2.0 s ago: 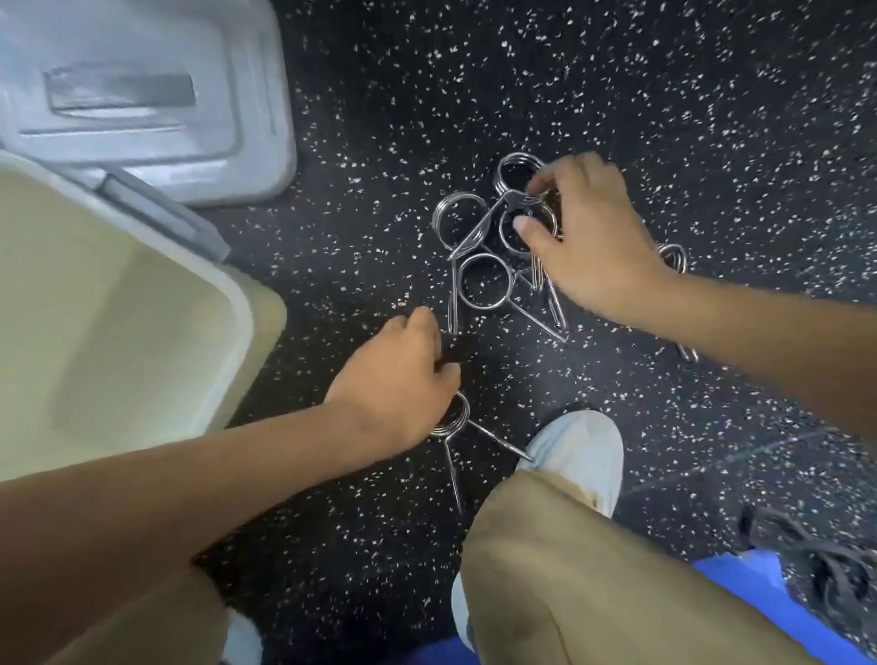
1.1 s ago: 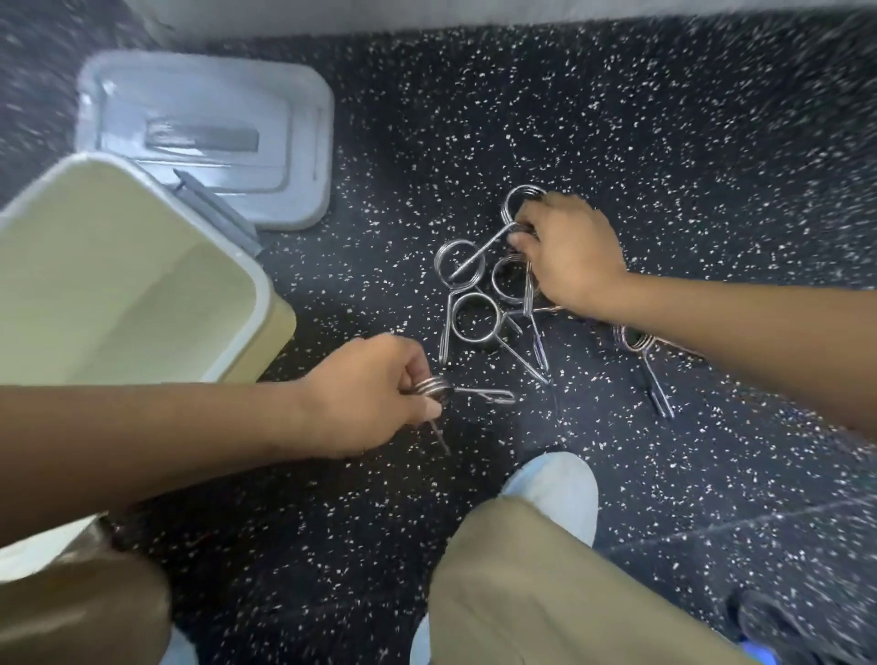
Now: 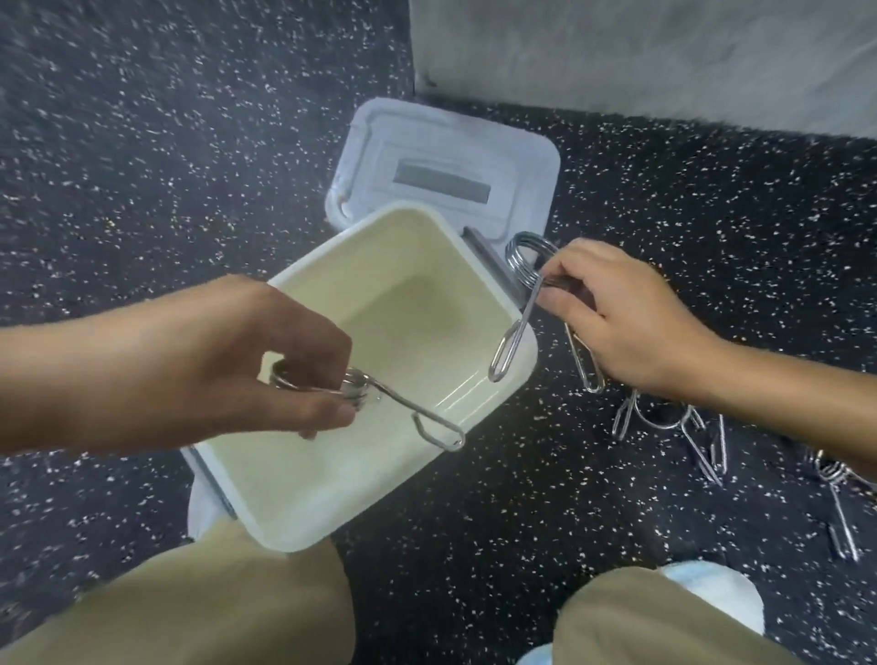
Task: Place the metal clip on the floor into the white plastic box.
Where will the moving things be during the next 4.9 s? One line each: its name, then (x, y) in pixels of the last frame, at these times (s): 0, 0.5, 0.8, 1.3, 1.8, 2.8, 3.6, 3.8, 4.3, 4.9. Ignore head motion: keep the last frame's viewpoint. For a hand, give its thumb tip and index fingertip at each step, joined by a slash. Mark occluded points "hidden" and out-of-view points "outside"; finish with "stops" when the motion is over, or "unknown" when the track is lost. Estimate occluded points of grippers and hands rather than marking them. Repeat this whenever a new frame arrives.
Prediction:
metal spring clip: (359, 384) (325, 371) (334, 394) (353, 377) (354, 389) (331, 418) stops
metal spring clip: (539, 284) (540, 292) (526, 285) (442, 311) (404, 326) (410, 331) stops
metal spring clip: (630, 404) (630, 404) (630, 404) (630, 404) (630, 404) (630, 404) (630, 404) (630, 404) (630, 404) (650, 371)
metal spring clip: (715, 425) (715, 425) (715, 425) (715, 425) (715, 425) (715, 425) (715, 425) (715, 425) (715, 425) (718, 396)
left hand: (370, 415)/(318, 418) (294, 411)/(286, 402) (307, 396)/(279, 413) (280, 367)/(277, 401) (317, 362)/(325, 373) (332, 381)/(328, 367) (567, 360)/(518, 361) (644, 347)/(595, 356) (651, 352)/(624, 322) (652, 340)/(633, 350)
right hand: (539, 287)/(536, 290) (532, 301)/(527, 307) (513, 293)/(510, 296) (421, 313)/(428, 306) (384, 327)/(400, 329) (423, 318)/(403, 318) (616, 284)/(602, 290) (716, 286)/(697, 290) (757, 381)/(725, 368) (756, 404)/(722, 393)

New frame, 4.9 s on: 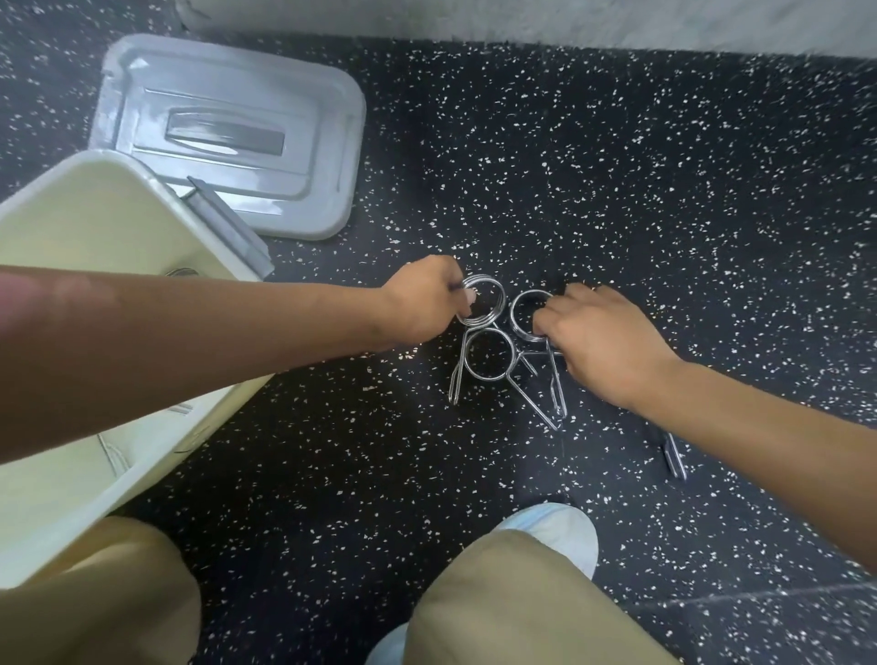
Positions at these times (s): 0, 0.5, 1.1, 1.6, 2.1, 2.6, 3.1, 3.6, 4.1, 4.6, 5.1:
metal spring clip: (477, 322) (439, 320) (134, 303) outside (34, 397) (99, 403) (85, 408) stops
metal spring clip: (543, 339) (525, 330) (401, 292) (212, 281) (167, 294) (153, 305) (37, 287) (132, 303) (144, 310) (166, 299) (166, 299)
left hand: (469, 289)/(458, 302) (432, 278)/(424, 298) (163, 232)/(187, 274) outside (65, 331)/(18, 367) (83, 336)/(56, 348) (60, 348)/(34, 374) (5, 370)/outside (5, 356)/outside (43, 285)/(1, 330) (265, 337)/(175, 358)
right hand: (582, 342)/(551, 335) (558, 333)/(524, 325) (422, 301)/(399, 290) (237, 289)/(223, 278) (186, 303)/(177, 292) (170, 314)/(151, 308) (39, 287)/(38, 291) (142, 286)/(128, 294) (167, 282)/(143, 288) (178, 275)/(145, 284) (463, 289)/(445, 287)

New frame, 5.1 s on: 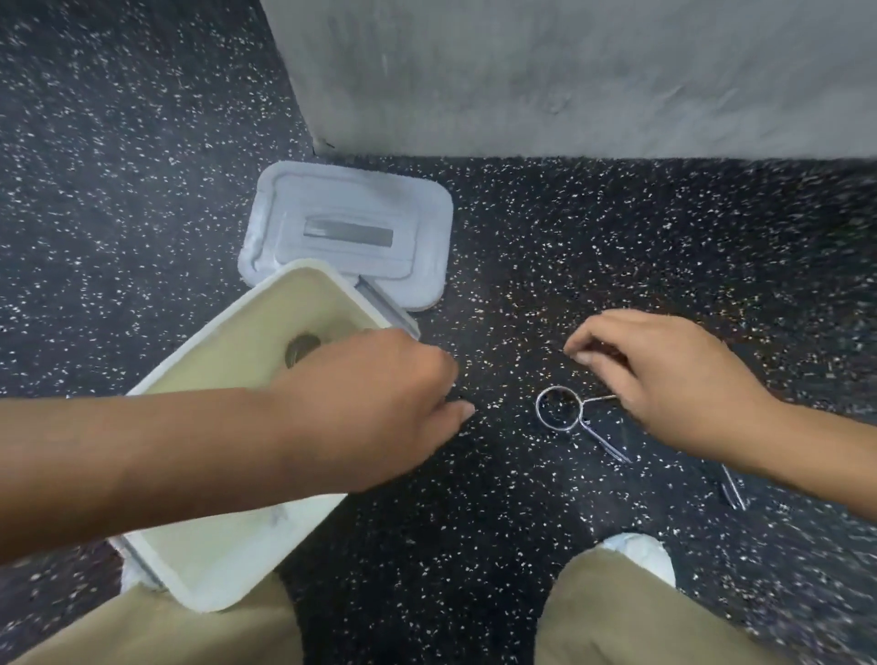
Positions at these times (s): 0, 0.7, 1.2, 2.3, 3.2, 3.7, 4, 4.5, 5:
metal spring clip: (578, 417) (601, 417) (584, 416) (395, 392) (255, 444) stops
metal spring clip: (730, 480) (730, 480) (722, 442) (560, 356) (384, 369) (280, 377) (269, 373) (303, 371) (306, 369)
left hand: (474, 393)/(412, 409) (618, 417)/(582, 419) (585, 408)/(574, 416) (408, 383)/(348, 388) (233, 421)/(211, 442) (219, 429)/(219, 439) (221, 433)/(218, 433) (222, 424)/(202, 442) (175, 402)/(150, 428)
right hand: (583, 356)/(566, 354) (773, 392)/(743, 385) (737, 451)/(708, 433) (552, 365)/(545, 346) (377, 358)/(393, 380) (267, 321)/(325, 356) (320, 344)/(305, 357) (318, 341)/(318, 346) (292, 321)/(305, 333)

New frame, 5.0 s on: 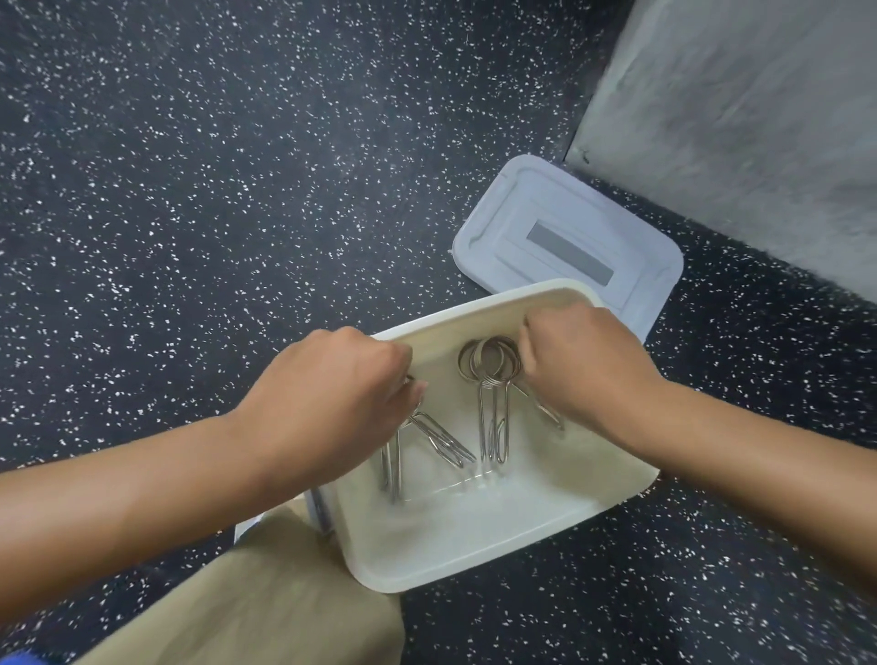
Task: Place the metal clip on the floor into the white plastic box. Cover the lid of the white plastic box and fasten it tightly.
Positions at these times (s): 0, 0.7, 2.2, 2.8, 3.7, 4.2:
pale gray plastic box lid: (569, 254) (563, 251) (522, 360) (473, 426) (481, 423) (478, 421)
left hand: (427, 374)/(383, 382) (415, 335)/(372, 347) (310, 366)/(241, 418) (338, 428)/(290, 423) (351, 458)/(298, 472) (531, 475)/(485, 433)
right hand: (534, 334)/(548, 354) (571, 242)/(589, 227) (508, 359)/(522, 334) (458, 434)/(479, 407) (593, 371)/(615, 384) (587, 364)/(623, 358)

